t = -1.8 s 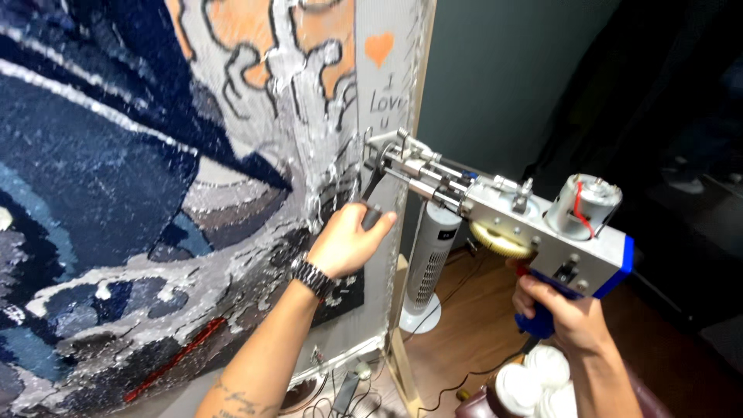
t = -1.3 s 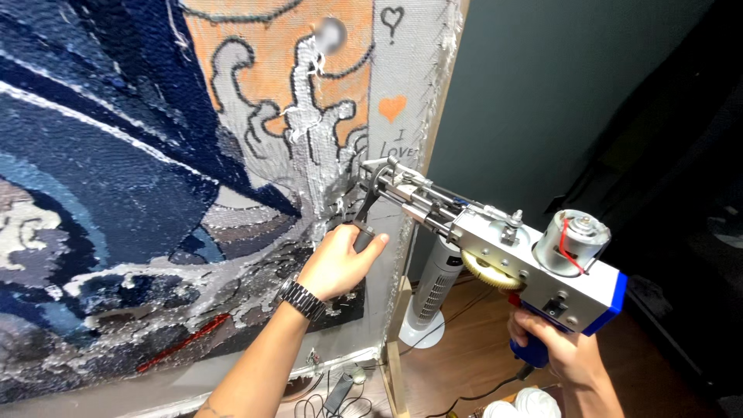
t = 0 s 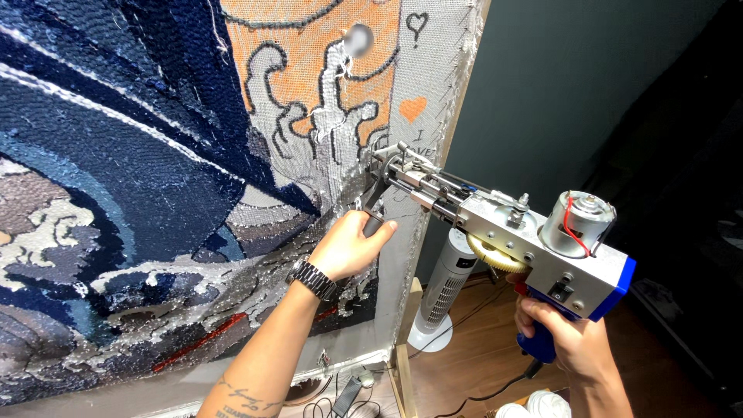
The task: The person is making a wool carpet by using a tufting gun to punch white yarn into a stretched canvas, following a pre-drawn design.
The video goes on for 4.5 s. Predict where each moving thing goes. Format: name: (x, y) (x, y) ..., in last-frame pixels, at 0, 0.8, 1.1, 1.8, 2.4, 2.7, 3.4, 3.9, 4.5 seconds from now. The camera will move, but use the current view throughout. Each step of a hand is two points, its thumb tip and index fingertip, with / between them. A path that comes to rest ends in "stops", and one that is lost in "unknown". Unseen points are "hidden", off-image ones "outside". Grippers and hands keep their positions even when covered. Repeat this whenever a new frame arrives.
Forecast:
silver and blue tufting gun: (511, 240) (479, 233) (479, 232) (487, 225) (496, 219) (501, 217) (551, 244) (525, 238) (509, 229)
left hand: (394, 223)/(363, 238) (375, 205)/(341, 218) (375, 203)/(342, 216) (377, 203)/(350, 220) (382, 202)/(359, 220) (391, 200)/(353, 214) (444, 226)/(448, 232) (428, 235)/(436, 240) (427, 227)/(428, 235)
right hand: (525, 299)/(514, 283) (486, 293)/(482, 281) (482, 292)/(478, 269) (491, 285)/(481, 279) (500, 283)/(493, 275) (505, 279)/(497, 272) (555, 314)/(541, 302) (536, 306)/(518, 285) (522, 293)/(509, 278)

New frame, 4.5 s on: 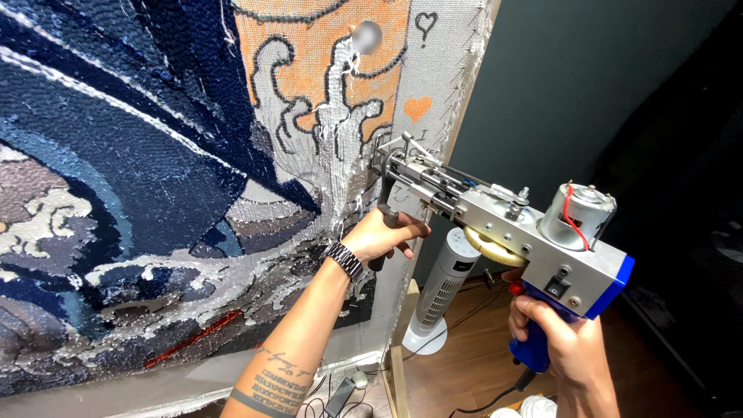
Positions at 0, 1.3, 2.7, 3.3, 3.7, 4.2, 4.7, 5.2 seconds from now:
silver and blue tufting gun: (509, 232) (494, 220) (512, 208) (569, 237) (561, 237) (529, 222) (512, 215) (505, 214)
left hand: (426, 229)/(427, 237) (402, 200)/(406, 220) (415, 189)/(405, 196) (442, 215)/(459, 215) (437, 227)/(448, 236) (418, 228)/(425, 240) (426, 208)/(423, 228) (421, 199)/(422, 209)
right hand: (520, 297)/(507, 281) (506, 284)/(501, 273) (525, 268)/(521, 256) (580, 307)/(555, 276) (576, 314)/(562, 287) (545, 293)/(528, 269) (525, 282)/(519, 264) (515, 280)/(516, 269)

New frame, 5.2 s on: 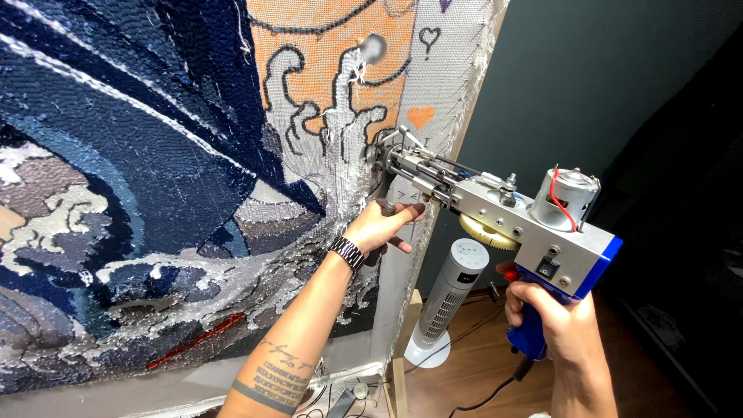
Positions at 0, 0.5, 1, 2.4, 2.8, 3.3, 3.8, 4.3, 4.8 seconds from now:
silver and blue tufting gun: (503, 219) (506, 213) (520, 214) (508, 220) (503, 216) (510, 211) (514, 209) (539, 224) (566, 234)
left hand: (422, 204)/(423, 215) (424, 198)/(422, 197) (424, 208)/(434, 216) (422, 218)/(427, 229) (419, 208)/(414, 222) (427, 204)/(429, 208) (422, 194)/(407, 198) (433, 223)/(437, 225) (441, 231)/(446, 236)
right hand: (512, 284)/(514, 273) (516, 278)/(515, 266) (532, 281)/(526, 257) (520, 284)/(517, 268) (512, 282)/(501, 275) (520, 275)/(517, 262) (522, 274)/(510, 254) (548, 294)/(528, 271) (576, 308)/(554, 279)

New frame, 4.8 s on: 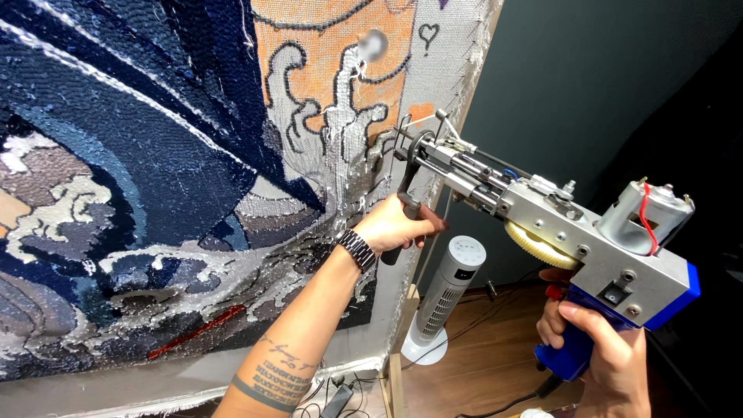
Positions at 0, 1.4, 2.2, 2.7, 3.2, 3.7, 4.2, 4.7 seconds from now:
silver and blue tufting gun: (557, 232) (526, 224) (506, 213) (510, 205) (528, 214) (554, 233) (529, 222) (510, 210)
left hand: (436, 227)/(441, 233) (434, 234)/(434, 237) (431, 214)/(430, 208) (430, 198)/(429, 186) (428, 213)/(430, 220) (442, 231)/(448, 235) (439, 230)/(438, 234) (434, 215)/(433, 214)
right hand: (565, 304)/(545, 276) (536, 290)/(522, 267) (514, 275)/(509, 268) (517, 267)/(508, 260) (535, 278)/(520, 253) (567, 300)/(548, 273) (542, 285)/(526, 262) (519, 269)/(507, 250)

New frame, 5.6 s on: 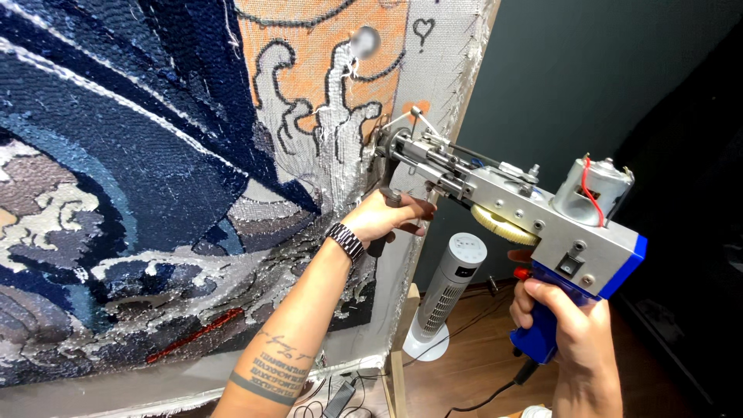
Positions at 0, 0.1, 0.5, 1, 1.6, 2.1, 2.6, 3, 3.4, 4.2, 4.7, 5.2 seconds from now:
silver and blue tufting gun: (520, 212) (530, 220) (552, 236) (528, 221) (512, 208) (513, 205) (524, 210) (565, 237) (541, 225) (511, 205) (515, 203) (539, 215)
left hand: (425, 210)/(433, 212) (428, 219)/(436, 223) (446, 233)/(446, 239) (435, 228)/(429, 236) (431, 216)/(434, 214) (433, 207)/(434, 201) (438, 206)/(442, 205) (448, 232)/(453, 236) (434, 236)/(439, 239) (435, 218)/(433, 218) (435, 207)/(438, 202) (438, 215)/(448, 218)
right hand: (528, 280)/(514, 259) (537, 289)/(522, 264) (564, 310)/(544, 281) (541, 292)/(526, 271) (521, 276)/(514, 257) (522, 269)/(516, 264) (534, 278)/(519, 258) (576, 311)/(558, 280) (553, 298)/(537, 272) (525, 274)/(518, 255) (524, 270)/(517, 263) (551, 288)/(531, 263)

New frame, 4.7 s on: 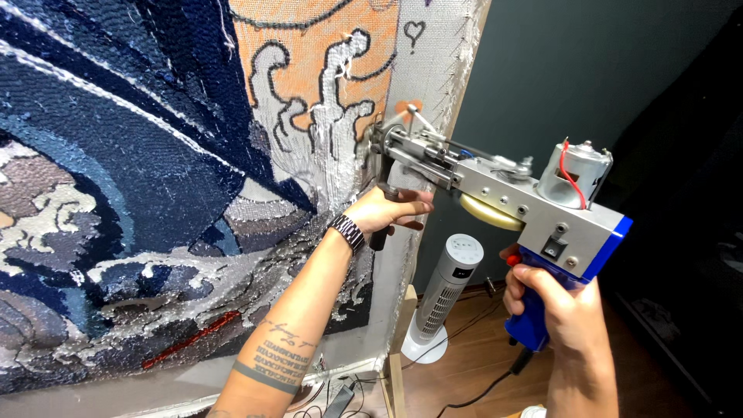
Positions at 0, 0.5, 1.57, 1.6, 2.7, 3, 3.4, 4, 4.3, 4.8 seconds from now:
silver and blue tufting gun: (506, 201) (529, 212) (530, 215) (530, 214) (509, 204) (512, 200) (515, 206) (543, 228) (529, 219) (519, 208)
left hand: (428, 207)/(432, 202) (432, 214)/(441, 218) (422, 230)/(429, 239) (422, 230)/(429, 239) (431, 210)/(431, 209) (429, 204)/(432, 199) (429, 204)/(434, 209) (430, 237)/(434, 244) (427, 235)/(430, 238) (429, 227)/(428, 231)
right hand: (516, 265)/(509, 259) (542, 283)/(523, 259) (544, 286)/(524, 263) (543, 285)/(523, 262) (519, 268)/(510, 261) (523, 264)/(510, 258) (526, 273)/(513, 252) (557, 302)/(538, 272) (542, 289)/(528, 267) (533, 275)/(530, 253)

